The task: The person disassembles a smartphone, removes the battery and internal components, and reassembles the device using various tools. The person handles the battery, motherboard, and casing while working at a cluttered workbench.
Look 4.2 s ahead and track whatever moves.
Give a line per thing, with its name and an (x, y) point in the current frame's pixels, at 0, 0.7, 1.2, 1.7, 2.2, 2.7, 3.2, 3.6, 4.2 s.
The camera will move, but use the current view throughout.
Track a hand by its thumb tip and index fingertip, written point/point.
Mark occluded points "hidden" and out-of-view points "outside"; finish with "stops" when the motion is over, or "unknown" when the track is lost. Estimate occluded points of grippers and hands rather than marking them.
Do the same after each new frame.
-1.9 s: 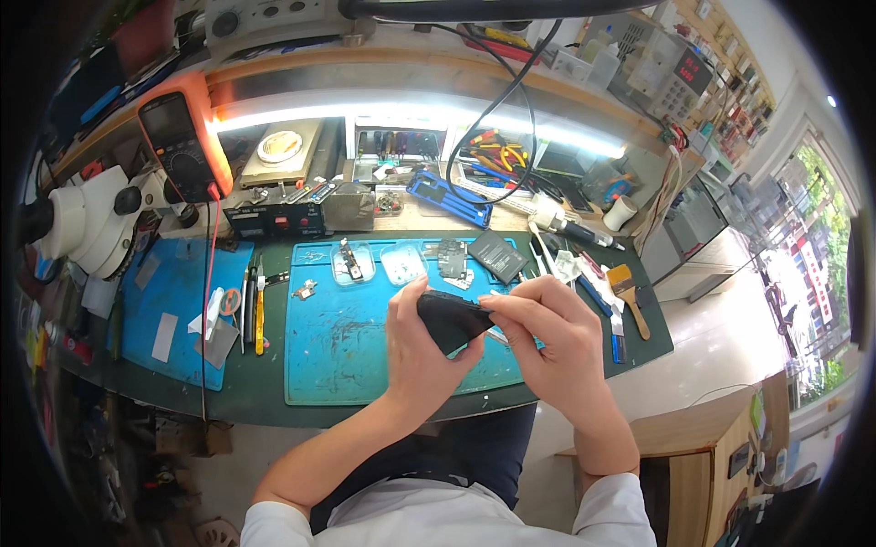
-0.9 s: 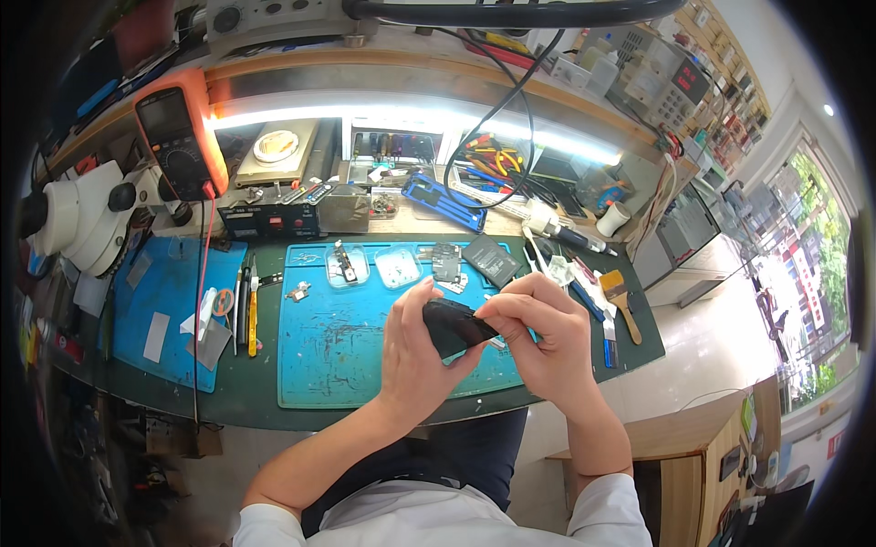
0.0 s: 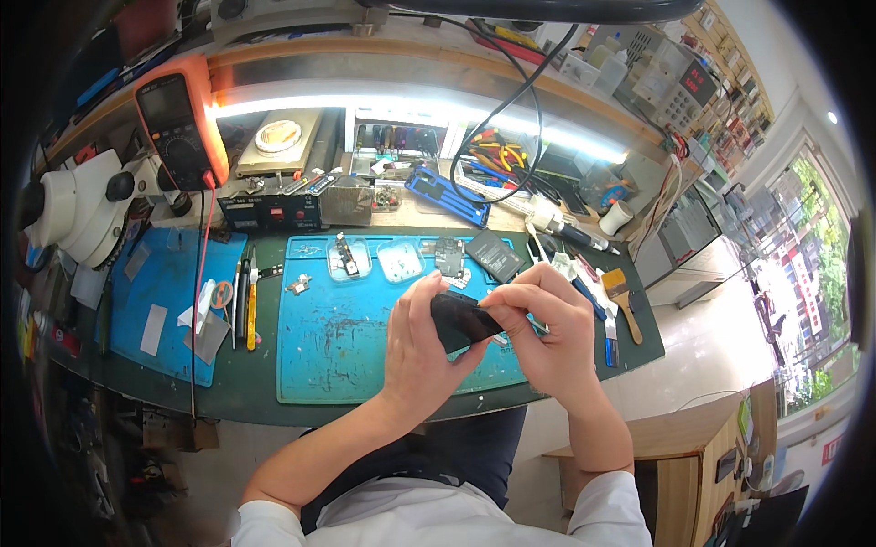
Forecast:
phone display panel (black front, silver back): (461, 319) (466, 319) (474, 316) (499, 324) (504, 330) (507, 339) (438, 324) (433, 322) (441, 328)
phone mid-frame chassis: (465, 312) (469, 315) (475, 312) (499, 317) (504, 324) (507, 335) (440, 319) (436, 322) (444, 328)
thin metal pry blade: (480, 305) hidden hidden (530, 298) (540, 311) (510, 322) (481, 332) (465, 339) (475, 299)
left hand: (477, 340)/(437, 276) (480, 338)/(449, 278) (485, 333)/(466, 271) (480, 334)/(499, 282) (479, 330)/(503, 299) (485, 336)/(507, 305) (384, 314)/(425, 248) (417, 327)/(432, 257) (459, 341)/(464, 275)
right hand: (493, 308)/(489, 299) (484, 299)/(481, 290) (497, 294)/(490, 285) (545, 302)/(542, 298) (553, 314)/(553, 310) (533, 329)/(528, 324) (482, 342)/(482, 329) (467, 351)/(471, 343) (480, 313)/(485, 303)

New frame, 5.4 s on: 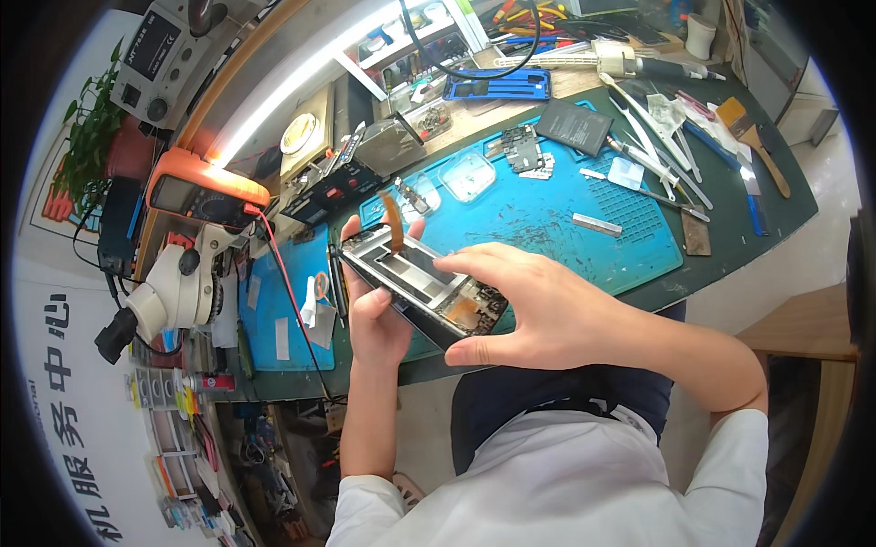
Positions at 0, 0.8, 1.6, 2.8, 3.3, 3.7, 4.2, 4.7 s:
phone display panel (black front, silver back): (418, 315) (415, 321) (415, 320) (433, 293) (417, 318) (388, 302) (398, 290) (404, 318)
phone mid-frame chassis: (422, 279) (423, 267) (427, 273) (436, 223) (404, 273) (416, 278) (442, 268) (535, 267)
left hand: (387, 292)/(357, 214) (363, 284)/(357, 206) (358, 260)/(369, 211) (413, 243)/(408, 205) (368, 247)/(354, 194) (424, 277)/(364, 205) (421, 277)/(377, 205) (417, 336)/(459, 310)
right hand: (455, 354)/(447, 269) (455, 317)/(457, 265) (458, 336)/(455, 271) (462, 262)/(464, 229) (450, 332)/(392, 241) (459, 332)/(369, 271) (481, 326)/(389, 272) (510, 291)/(475, 278)

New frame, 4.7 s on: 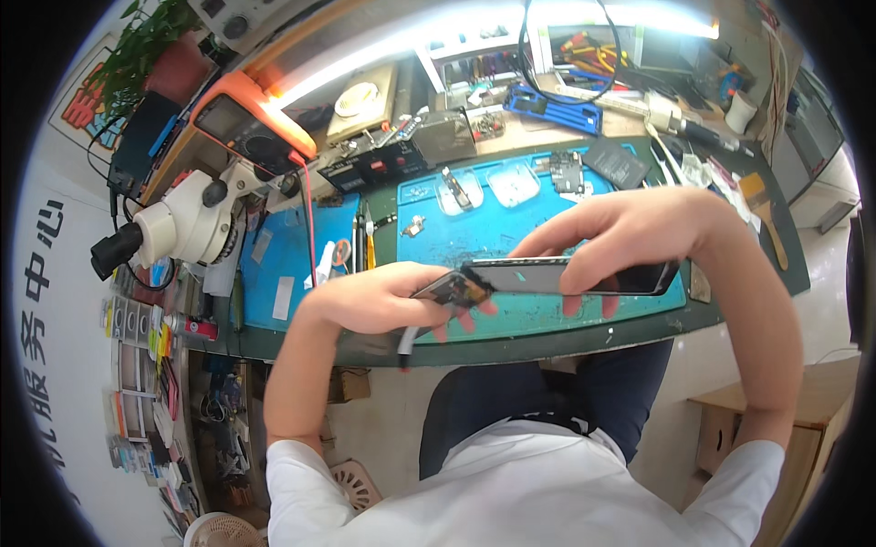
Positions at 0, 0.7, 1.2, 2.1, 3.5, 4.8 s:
phone display panel (black front, silver back): (435, 298) (453, 281) (469, 256) (500, 268) (505, 280) (504, 282)
phone mid-frame chassis: (575, 276) (680, 226) (656, 233) (660, 241) stops
left hand: (445, 317)/(486, 303) (421, 257)/(435, 228) (432, 263)/(428, 236) (451, 333)/(455, 306) (439, 304)/(438, 267) (440, 303)/(437, 267)
right hand: (559, 288)/(515, 275) (699, 209)/(679, 186) (667, 226)/(668, 192) (551, 241)/(537, 209) (566, 284)/(567, 254) (566, 284)/(566, 259)

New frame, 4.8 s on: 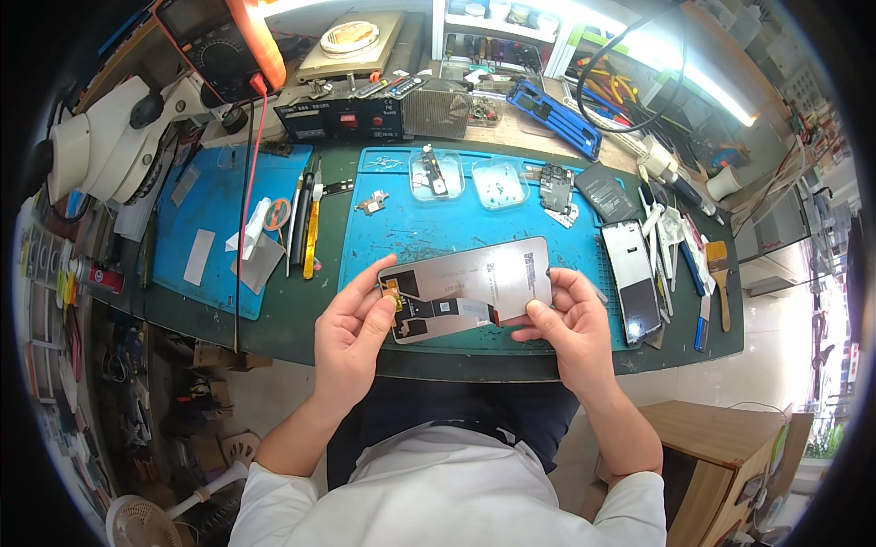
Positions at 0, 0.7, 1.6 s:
phone display panel (black front, silver back): (465, 290) (466, 289) (411, 269)
left hand: (389, 301)/(389, 256) (391, 299)/(393, 256) (358, 300)/(347, 261)
right hand: (532, 305)/(533, 276) (533, 303)/(533, 275) (609, 388)/(595, 370)

